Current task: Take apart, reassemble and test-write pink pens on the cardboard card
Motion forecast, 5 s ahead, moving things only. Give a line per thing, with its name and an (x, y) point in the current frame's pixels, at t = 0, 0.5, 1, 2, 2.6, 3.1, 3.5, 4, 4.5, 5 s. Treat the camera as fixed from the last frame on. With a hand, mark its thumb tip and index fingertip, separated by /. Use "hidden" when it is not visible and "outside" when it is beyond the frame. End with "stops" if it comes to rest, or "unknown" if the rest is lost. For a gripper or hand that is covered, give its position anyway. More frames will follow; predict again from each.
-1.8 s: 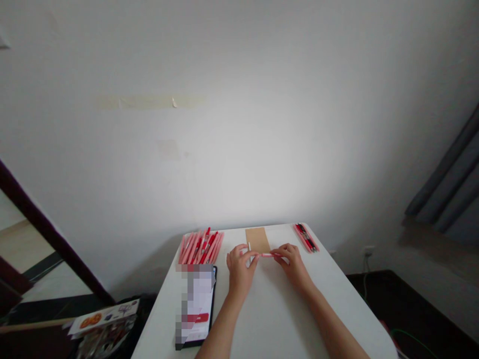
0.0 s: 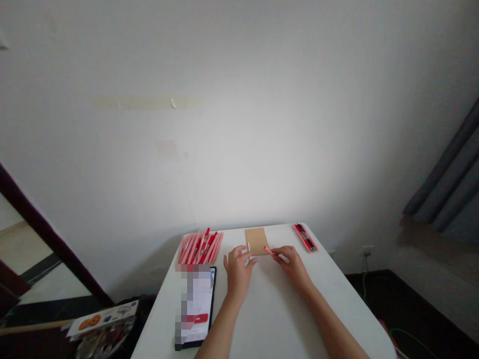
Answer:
white pen refill: (249, 247) (249, 247) (249, 247) (249, 247) (250, 251) (251, 251) (261, 252) stops
left hand: (254, 260)/(255, 254) (253, 259)/(254, 253) (252, 258)/(252, 254) (249, 261)/(249, 258) (251, 264)/(250, 263) (249, 262)/(250, 262) (250, 259)/(252, 259) (257, 262)/(260, 262) (256, 261)/(258, 261) (249, 263)/(249, 255)

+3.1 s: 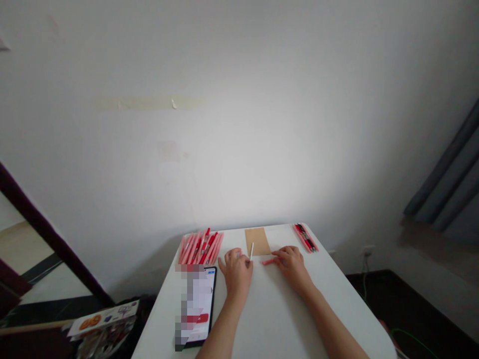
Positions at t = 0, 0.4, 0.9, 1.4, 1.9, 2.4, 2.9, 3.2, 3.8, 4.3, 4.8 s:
white pen refill: (251, 251) (261, 252) (261, 257) (262, 257) (263, 255) (266, 255) (263, 256) stops
left hand: (249, 263)/(250, 263) (250, 260)/(252, 259) (258, 263)/(260, 262) (256, 261)/(259, 261) (249, 263)/(249, 256) (246, 260)/(246, 260) (249, 260)/(252, 259) (250, 260)/(252, 259) (252, 260)/(256, 261) (253, 260)/(256, 260) (253, 259)/(254, 255)

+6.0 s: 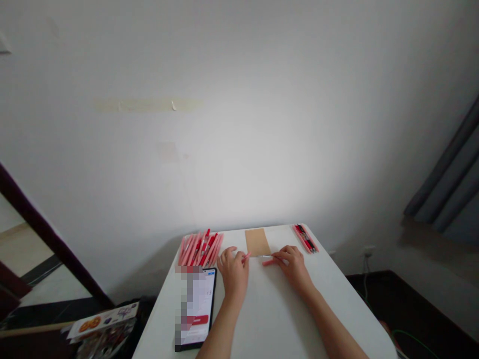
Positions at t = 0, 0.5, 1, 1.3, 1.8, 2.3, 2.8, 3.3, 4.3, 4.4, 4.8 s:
pink pen rear barrel: (270, 263) (270, 263) (270, 263) (270, 263) (270, 263) (270, 263) (270, 263) (270, 263) (274, 257) (276, 254) (280, 251)
pink pen front section: (246, 257) (249, 258) (251, 258) (255, 259) (257, 259) (257, 259) (256, 259) (256, 259) (250, 257) stops
left hand: (246, 256)/(245, 257) (249, 258)/(250, 256) (250, 259)/(253, 257) (252, 262)/(255, 259) (256, 263)/(257, 260) (257, 262)/(257, 260) (257, 262)/(258, 260) (255, 260)/(255, 258) (249, 258)/(250, 256) stops
right hand: (275, 257)/(271, 256) (275, 257)/(272, 256) (275, 258)/(270, 257) (272, 260)/(267, 258) (272, 260)/(267, 253) (273, 257)/(270, 258) (272, 258)/(267, 259) (275, 256)/(271, 248) (277, 255)/(274, 255) (279, 253)/(275, 252) (281, 250)/(278, 249)

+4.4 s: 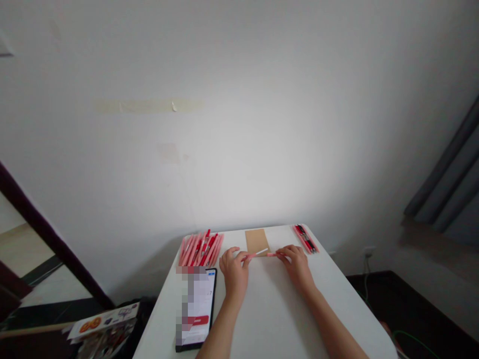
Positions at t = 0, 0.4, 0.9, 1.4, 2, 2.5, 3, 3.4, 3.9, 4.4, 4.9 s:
pink pen rear barrel: (276, 254) (280, 251) (275, 255) (269, 257) stops

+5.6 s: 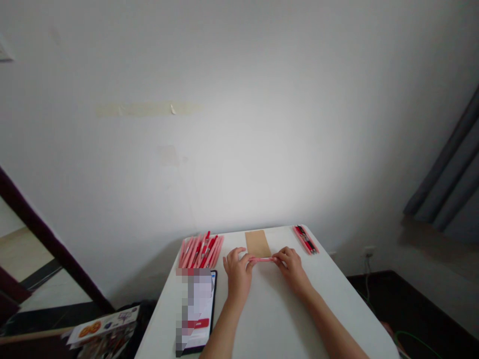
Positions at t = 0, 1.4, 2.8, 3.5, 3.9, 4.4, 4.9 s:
pink pen rear barrel: (269, 259) (271, 258) (270, 257) (274, 256) (280, 251) (292, 256) (293, 256)
pink pen front section: (256, 259) (256, 260) (256, 260) (257, 258) (266, 258) (279, 266) (279, 267)
left hand: (253, 260)/(254, 258) (252, 261)/(254, 259) (252, 260)/(253, 259) (255, 259)/(255, 257) (258, 264)/(255, 254) (263, 273)/(261, 261) (262, 272)/(261, 262)
right hand: (273, 257)/(271, 259) (274, 258)/(272, 257) (274, 258)/(270, 254) (275, 255)/(275, 254) (290, 246)/(287, 245) (305, 241)/(297, 251) (303, 243)/(299, 255)

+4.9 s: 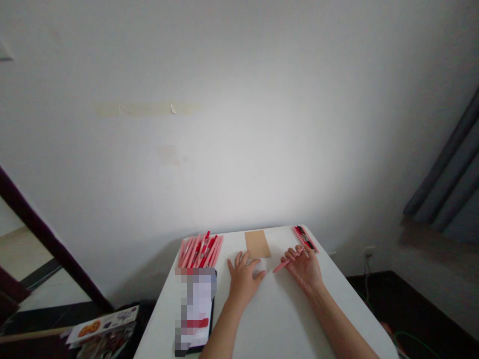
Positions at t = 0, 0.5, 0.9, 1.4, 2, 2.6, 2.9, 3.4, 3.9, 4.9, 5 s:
brown cardboard card: (257, 243) (257, 243) (257, 243) (259, 246) (259, 251) (267, 260) (274, 267) (275, 274) stops
pink pen rear barrel: (293, 256) (292, 257) (293, 256) (293, 256) (295, 246) (287, 254) (291, 256) (292, 258) (288, 249) (286, 253) (285, 253)
pink pen front section: (279, 267) (279, 268) (280, 268) (280, 268) (277, 251) (271, 252) (274, 255) stops
right hand: (304, 243)/(299, 255) (303, 243)/(300, 254) (302, 244)/(300, 255) (300, 245)/(297, 249) (291, 245)/(289, 249) (279, 252)/(272, 253) (274, 255)/(273, 255) (274, 257)/(272, 256) (271, 259)/(271, 261) stops

